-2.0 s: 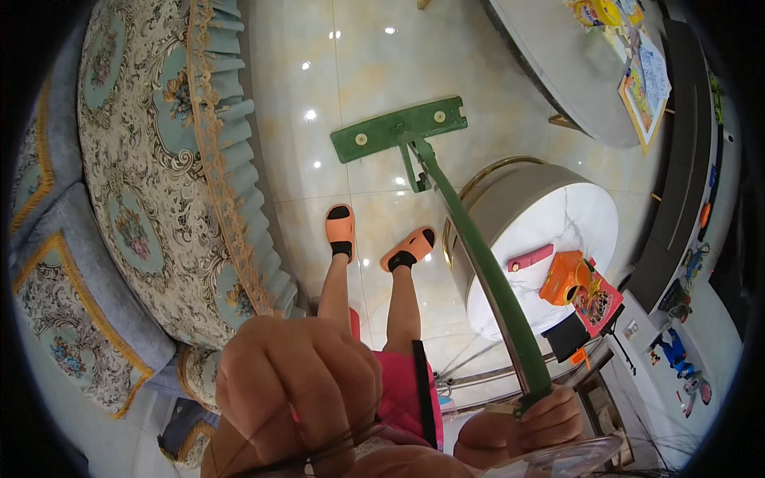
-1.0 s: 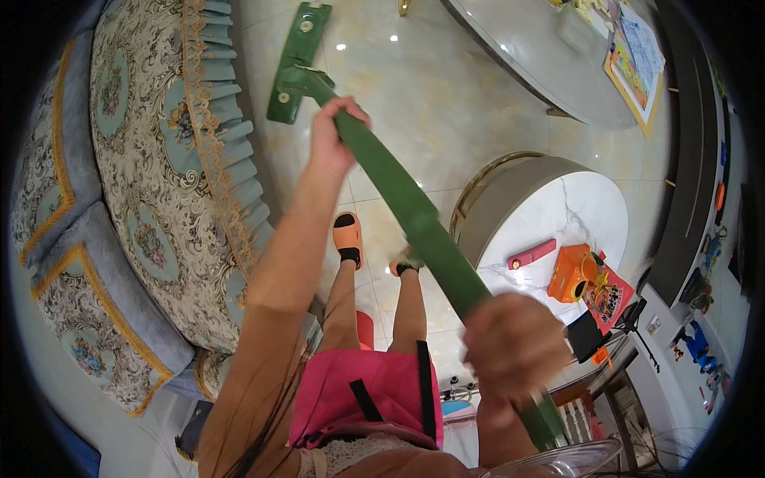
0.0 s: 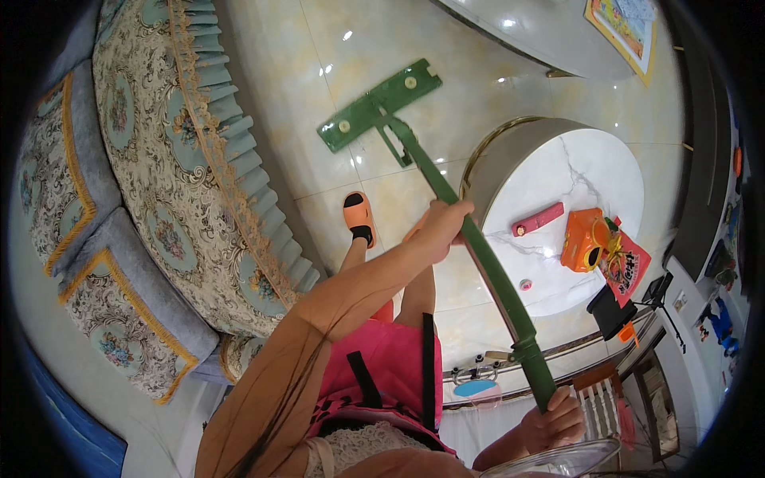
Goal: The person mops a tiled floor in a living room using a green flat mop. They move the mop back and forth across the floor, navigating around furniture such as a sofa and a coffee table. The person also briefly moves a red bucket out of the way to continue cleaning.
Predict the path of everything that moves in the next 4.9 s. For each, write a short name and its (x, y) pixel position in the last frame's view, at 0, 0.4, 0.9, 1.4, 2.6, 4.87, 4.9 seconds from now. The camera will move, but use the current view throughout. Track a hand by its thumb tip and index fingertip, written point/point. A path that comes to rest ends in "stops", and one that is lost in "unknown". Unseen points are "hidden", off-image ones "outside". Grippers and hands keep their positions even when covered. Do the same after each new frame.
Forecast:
green flat mop: (476, 241) (478, 202) (479, 198) (490, 186) (505, 202) (515, 195) (511, 192)
left hand: (470, 207)/(470, 215) (459, 146)/(455, 152) (459, 142)/(455, 148) (468, 131)/(465, 138) (475, 132)/(472, 138) (516, 169)/(474, 160) (513, 166)/(468, 155)
right hand: (561, 441)/(552, 442) (551, 362)/(539, 365) (552, 348)/(537, 360) (558, 342)/(549, 345) (570, 337)/(559, 348) (613, 380)/(597, 381) (609, 374)/(593, 374)

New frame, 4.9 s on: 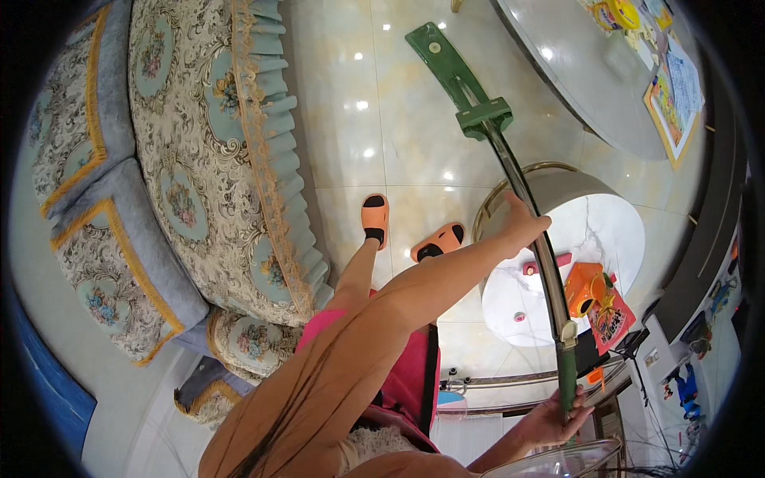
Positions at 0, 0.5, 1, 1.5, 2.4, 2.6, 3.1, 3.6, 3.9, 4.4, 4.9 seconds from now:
green flat mop: (543, 245) (463, 139) (459, 190) (480, 303) (384, 296) (449, 297) (440, 278) (467, 317) (465, 296) (420, 211) (485, 284)
left hand: (548, 221)/(507, 198) (445, 68)/(432, 74) (413, 129)/(424, 136) (459, 227)/(468, 237) (379, 198)/(375, 202) (430, 218)/(424, 213) (412, 195)/(402, 193) (462, 260)/(439, 246) (451, 228)/(417, 211) (401, 134)/(366, 122) (441, 222)/(426, 220)
right hand: (589, 410)/(577, 407) (534, 264)/(513, 271) (534, 346)/(559, 358) (513, 466)/(529, 465) outside (526, 466)/(518, 465) (517, 417)/(511, 422) outside (556, 467)/(532, 474) (532, 372)/(502, 393) (633, 406)/(628, 417)

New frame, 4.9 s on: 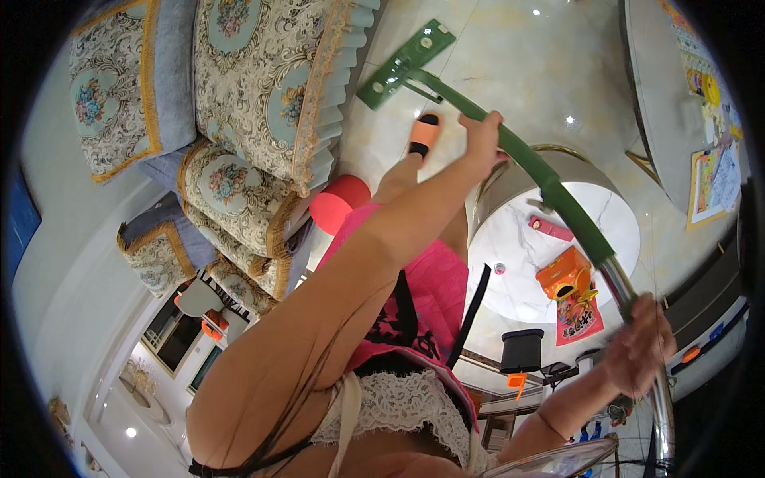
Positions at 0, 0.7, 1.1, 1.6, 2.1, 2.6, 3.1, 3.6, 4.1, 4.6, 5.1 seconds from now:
green flat mop: (540, 173) (501, 138) (456, 172) (529, 199) (428, 196) (491, 212) (480, 197) (495, 219) (456, 204) (471, 170) (439, 145)
left hand: (501, 120)/(481, 117) (471, 83)/(430, 69) (434, 112)/(409, 105) (502, 151)/(484, 147) (405, 151)/(410, 155) (473, 168)/(467, 164) (470, 154)/(454, 151) (476, 174)/(462, 173) (437, 163)/(431, 163) (407, 159)/(411, 155) (375, 133)/(373, 119)
right hand: (658, 340)/(644, 359) (616, 288)/(594, 314) (547, 332)/(539, 347) (649, 397)/(640, 400) (506, 314)/(526, 326) (605, 401)/(597, 408) (608, 412)/(595, 413) (617, 394)/(595, 411) (590, 364)/(575, 369) (535, 299)/(563, 249) (456, 176)/(472, 167)

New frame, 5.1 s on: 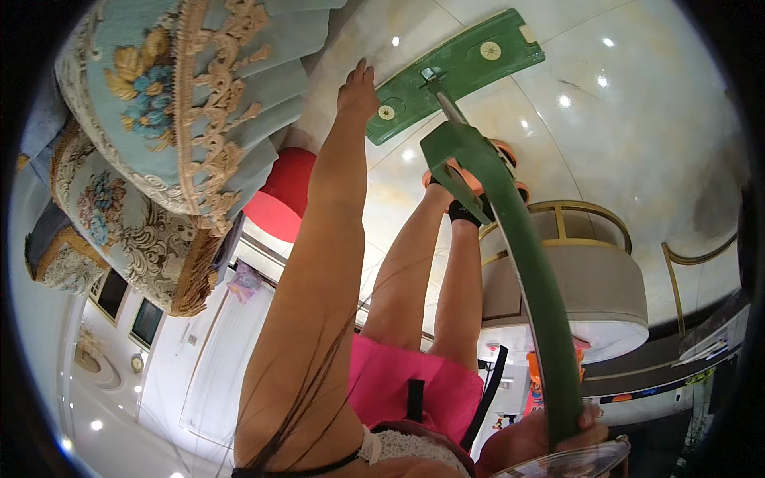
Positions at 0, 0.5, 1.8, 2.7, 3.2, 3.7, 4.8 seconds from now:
green flat mop: (532, 263) (531, 239) (468, 452) (539, 476) (588, 455) (599, 450) outside
left hand: (366, 93)/(367, 67) (370, 90)/(370, 69) (393, 228)/(400, 232) (513, 316)/(514, 305) (533, 245)/(532, 223) (640, 344)/(641, 334) (611, 409)/(650, 352)
right hand: outside/(582, 454) (575, 463)/(574, 451) outside unknown

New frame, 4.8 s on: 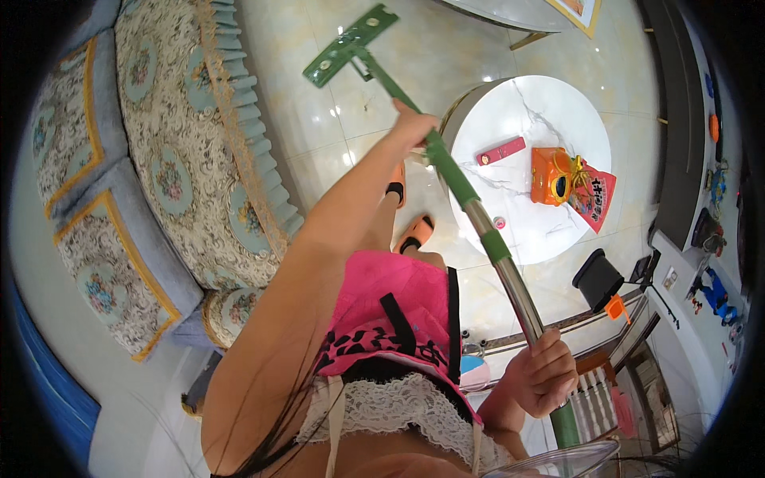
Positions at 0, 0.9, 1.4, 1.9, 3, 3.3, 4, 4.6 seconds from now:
green flat mop: (460, 189) (454, 366) (420, 331) (476, 292) (410, 336) (353, 273) (447, 371) (439, 371)
left hand: (436, 124)/(397, 106) (440, 282)/(436, 278) (392, 206)/(381, 198) (457, 186)/(434, 161) (388, 222)/(383, 212) (329, 152)/(318, 145) (441, 304)/(414, 266) (433, 307)/(405, 273)
right hand: (575, 378)/(550, 385) outside outside (507, 467)/(496, 464) outside (380, 422)/(400, 428) outside outside

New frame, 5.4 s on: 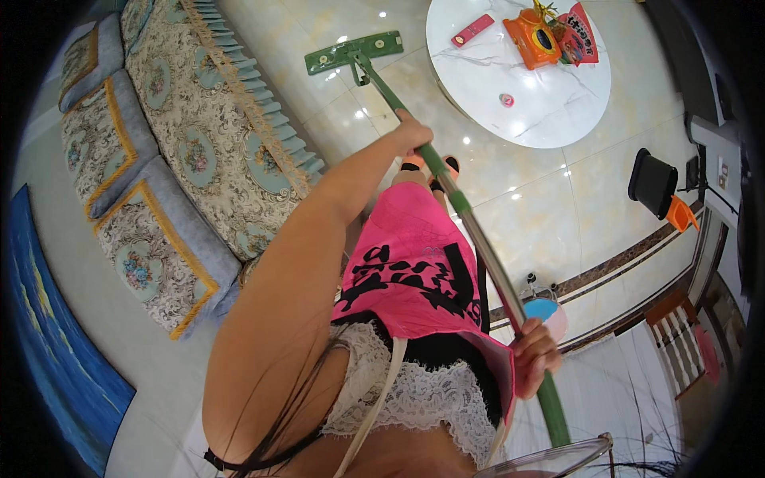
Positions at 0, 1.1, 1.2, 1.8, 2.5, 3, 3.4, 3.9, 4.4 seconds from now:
green flat mop: (452, 191) (472, 201) (464, 189) (367, 93) (559, 266) (504, 276) (444, 242) (521, 259) (527, 258)
left hand: (433, 139)/(399, 120) (452, 154)/(410, 135) (444, 140)/(402, 125) (335, 68)/(339, 78) (522, 198)/(536, 210) (483, 189)/(488, 191) (411, 160)/(407, 165) (489, 189)/(485, 190) (502, 197)/(496, 198)
right hand: (544, 367)/(533, 374) (586, 438)/(582, 431) (582, 436)/(583, 428) (502, 194)/(538, 219) unknown

